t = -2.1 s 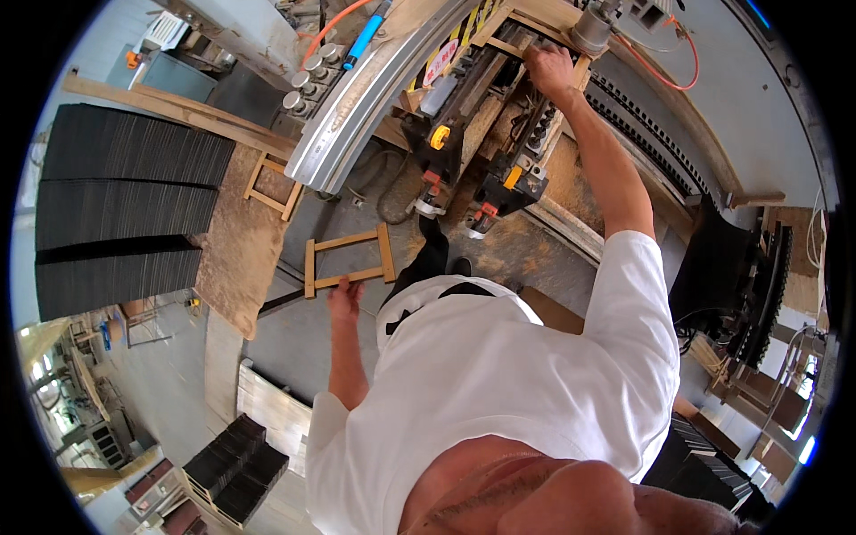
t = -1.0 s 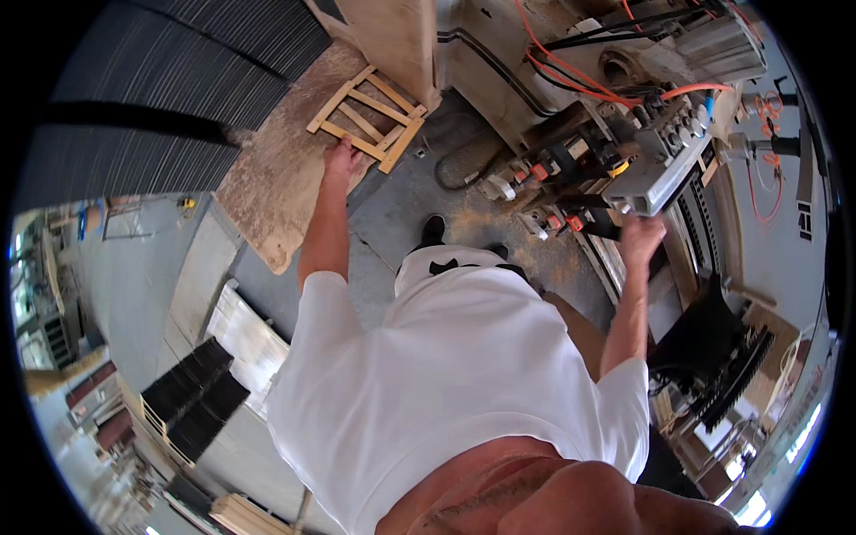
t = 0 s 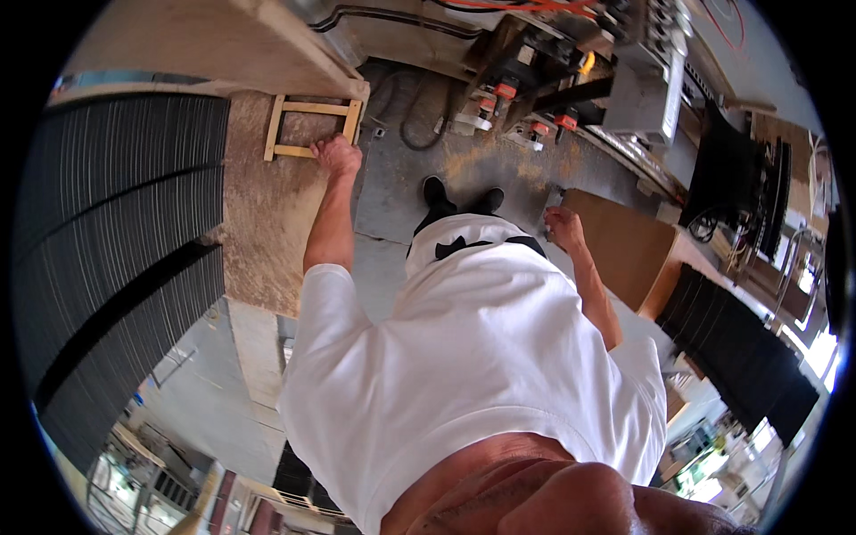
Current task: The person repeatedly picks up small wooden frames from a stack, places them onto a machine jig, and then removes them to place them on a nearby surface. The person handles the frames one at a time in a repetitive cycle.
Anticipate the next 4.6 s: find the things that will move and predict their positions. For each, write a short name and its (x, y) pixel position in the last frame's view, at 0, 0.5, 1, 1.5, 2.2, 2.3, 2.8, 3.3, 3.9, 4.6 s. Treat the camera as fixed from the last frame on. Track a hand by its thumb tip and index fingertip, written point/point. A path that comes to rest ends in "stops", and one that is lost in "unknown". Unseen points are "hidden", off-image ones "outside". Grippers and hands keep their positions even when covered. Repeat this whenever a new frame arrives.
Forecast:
small wooden frame: (666, 12) (666, 12) (666, 12) (666, 12) (644, 76) (636, 104) (550, 150) (494, 181) (454, 201) (309, 136)
small wooden frame: hidden hidden hidden hidden (685, 56) (658, 27) outside outside outside (678, 20)
left hand: (354, 146)/(343, 142) (355, 143)/(346, 126) (500, 171)/(496, 156) (634, 37)/(618, 27) (601, 83)/(600, 86) (583, 116)/(583, 119) (499, 182)/(499, 180) (462, 199)/(461, 202) (428, 220)/(428, 219) (302, 159)/(308, 158)
right hand: (547, 218)/(546, 214) (595, 239)/(598, 231) (773, 398)/(773, 395) (775, 405)/(783, 401) (673, 79)/(673, 70) (647, 47)/(644, 37) (629, 5)/outside outside (625, 0)/outside (551, 158)/(549, 152)

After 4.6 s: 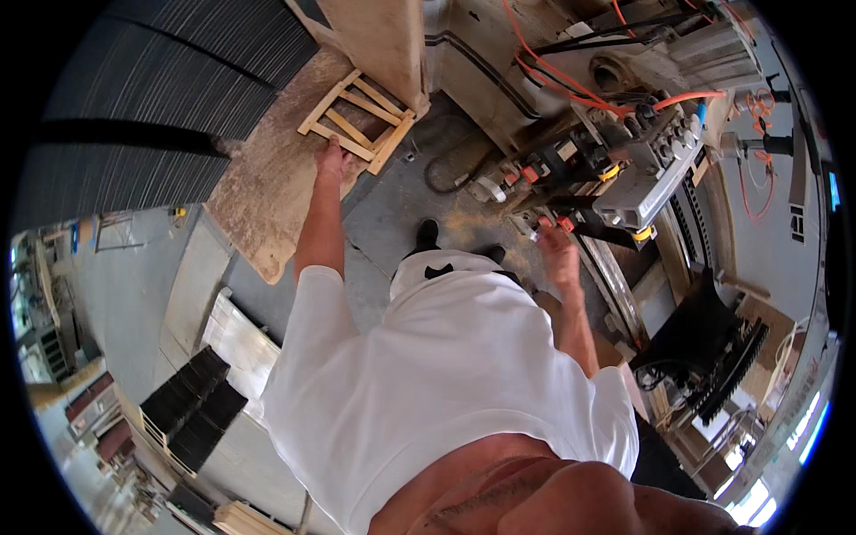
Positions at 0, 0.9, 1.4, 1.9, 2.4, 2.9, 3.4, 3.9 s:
small wooden frame: (698, 163) (698, 163) (698, 163) (698, 163) (698, 163) (698, 163) (698, 163) (678, 119)
small wooden frame: hidden hidden hidden (681, 519) (699, 501) (684, 514) (699, 516) (729, 380)
left hand: (335, 134)/(341, 138) (358, 146)/(357, 148) (369, 143)/(361, 142) (572, 220)/(574, 213) (660, 164)/(660, 155) (645, 179)/(647, 172) (647, 195)/(649, 185) (669, 119)/(660, 123)
right hand: (541, 237)/(541, 232) (536, 271)/(540, 266) (676, 398)/(688, 396) (672, 526)/(678, 525) (689, 505)/(692, 506) (685, 523)/(689, 523) (696, 529)/(703, 531) (700, 404)/(712, 399)

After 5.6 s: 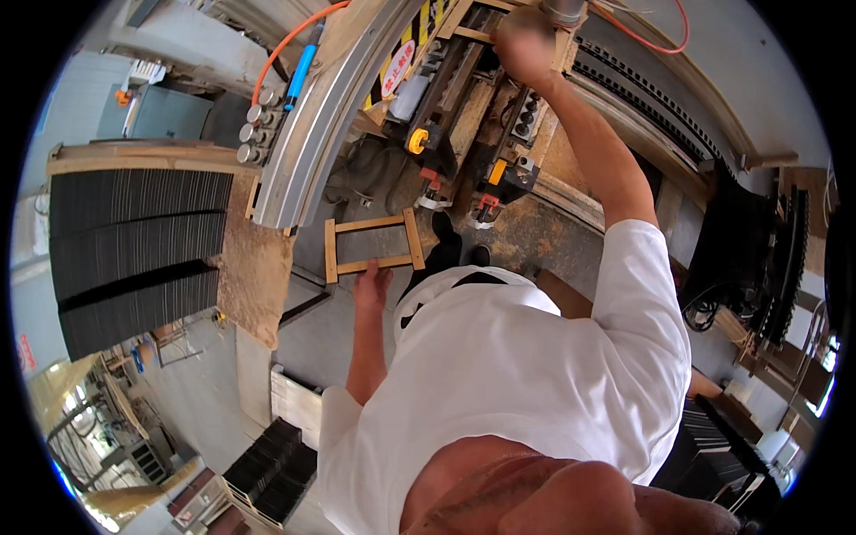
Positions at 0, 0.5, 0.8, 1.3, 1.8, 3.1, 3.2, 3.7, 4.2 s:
small wooden frame: (373, 246) (351, 255) (312, 270) (264, 216) (274, 201) stops
small wooden frame: hidden hidden hidden hidden hidden hidden hidden (724, 512) (745, 490)
left hand: (372, 259)/(377, 258) (360, 267)/(362, 267) (322, 274)/(324, 274) (269, 225)/(273, 224) (281, 209)/(283, 217) (312, 229)/(306, 226) (314, 243)/(310, 239) (426, 242)/(428, 234) (495, 50)/(500, 55)
right hand: (502, 44)/(498, 35) (504, 46)/(502, 34) (507, 42)/(511, 30) (448, 181)/(450, 173) (483, 292)/(481, 296) (454, 297)/(461, 290) (469, 297)/(480, 285) (711, 519)/(719, 518) (691, 510)/(715, 506)

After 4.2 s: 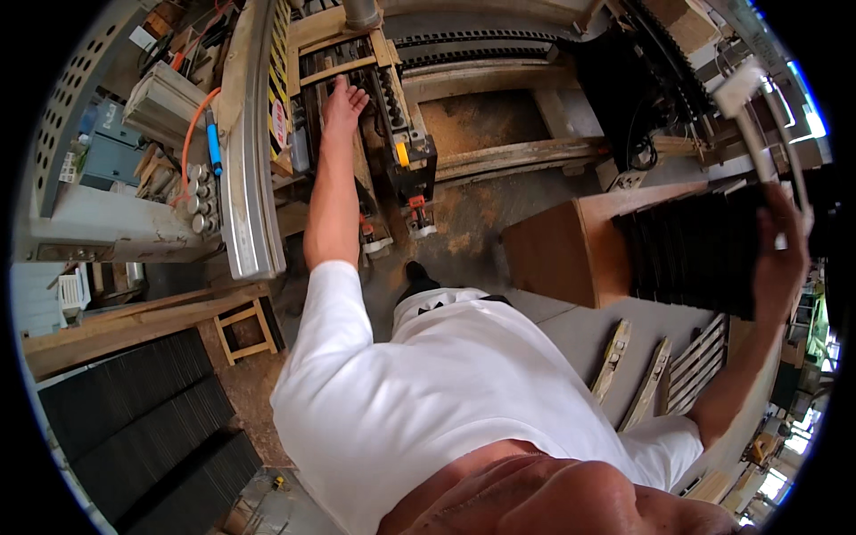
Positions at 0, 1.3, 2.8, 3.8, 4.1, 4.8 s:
small wooden frame: (337, 56) (339, 266) (246, 350) (240, 340) stops
small wooden frame: (768, 147) (328, 61) (335, 63) stops
left hand: (331, 83)/(336, 86) (352, 301)/(356, 299) (257, 365)/(260, 363) (280, 334)/(268, 333) (276, 338)/(266, 337) (342, 285)/(332, 278)
right hand: (759, 207)/(766, 179) (337, 78)/(325, 77) (347, 170)/(340, 164) (455, 274)/(452, 275) (474, 289)/(475, 287) (788, 229)/(791, 227)

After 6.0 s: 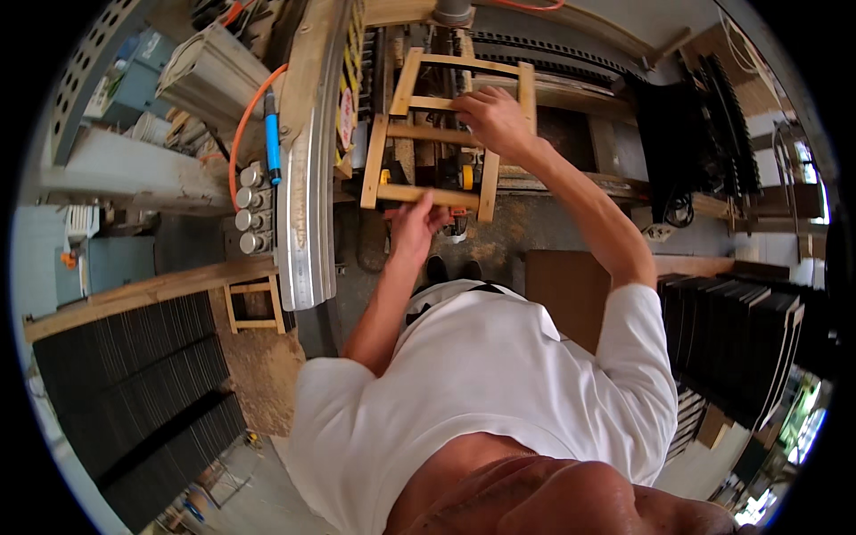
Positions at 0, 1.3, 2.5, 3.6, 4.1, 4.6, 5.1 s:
small wooden frame: (431, 167) (372, 301) (259, 301) (253, 307) stops
small wooden frame: (463, 88) (401, 51) hidden hidden (432, 67) (432, 67) (414, 48)
small wooden frame: hidden hidden hidden hidden hidden (797, 340) (675, 200)
left hand: (424, 193)/(430, 191) (380, 311)/(382, 310) (260, 319)/(266, 320) (289, 300)/(272, 292) (353, 289)/(338, 280) (441, 202)/(436, 192) (406, 57)/(411, 63)
right hand: (463, 117)/(456, 105) (405, 69)/(396, 64) (446, 271)/(446, 265) (490, 315)/(492, 314) (767, 329)/(777, 327) (793, 366)/(800, 356) (675, 270)/(679, 258)

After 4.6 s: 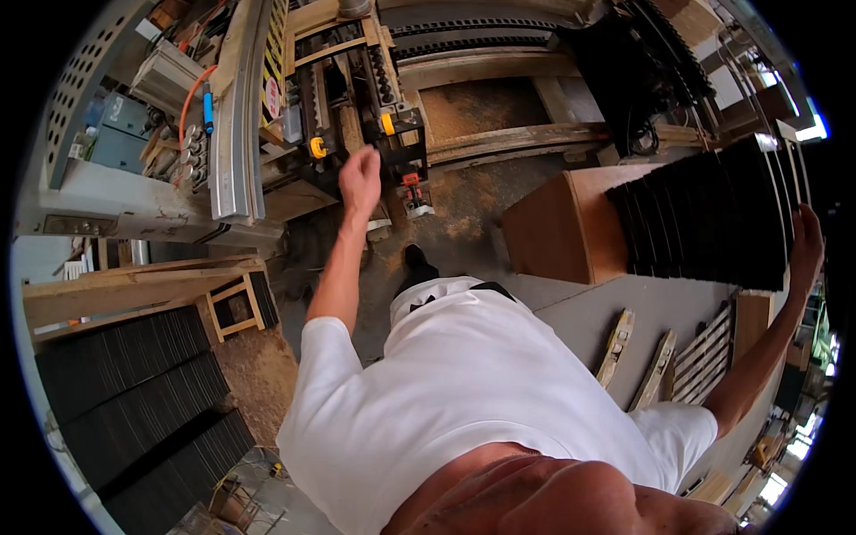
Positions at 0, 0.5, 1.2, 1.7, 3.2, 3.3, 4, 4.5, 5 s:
small wooden frame: (329, 39) (330, 40) (335, 161) (327, 213) (242, 319) (241, 315) (233, 307) stops
small wooden frame: (792, 187) (564, 57) (332, 58) (326, 45) (333, 40) stops
small wooden frame: hidden hidden hidden hidden hidden hidden hidden (780, 186) (785, 158)
left hand: (376, 155)/(372, 150) (330, 52)/(336, 57) (346, 206)/(353, 200) (337, 251)/(344, 246) (247, 341)/(250, 339) (244, 336)/(247, 334) (292, 285)/(291, 281) (371, 238)/(372, 235) (368, 170)/(374, 172)
right hand: (800, 217)/(804, 205) (589, 110)/(584, 94) (347, 71)/(338, 68) (343, 55)/(332, 55) (338, 195)/(331, 188) (370, 224)/(365, 218) (421, 213)/(420, 200) (772, 200)/(780, 197) (783, 198)/(787, 186)

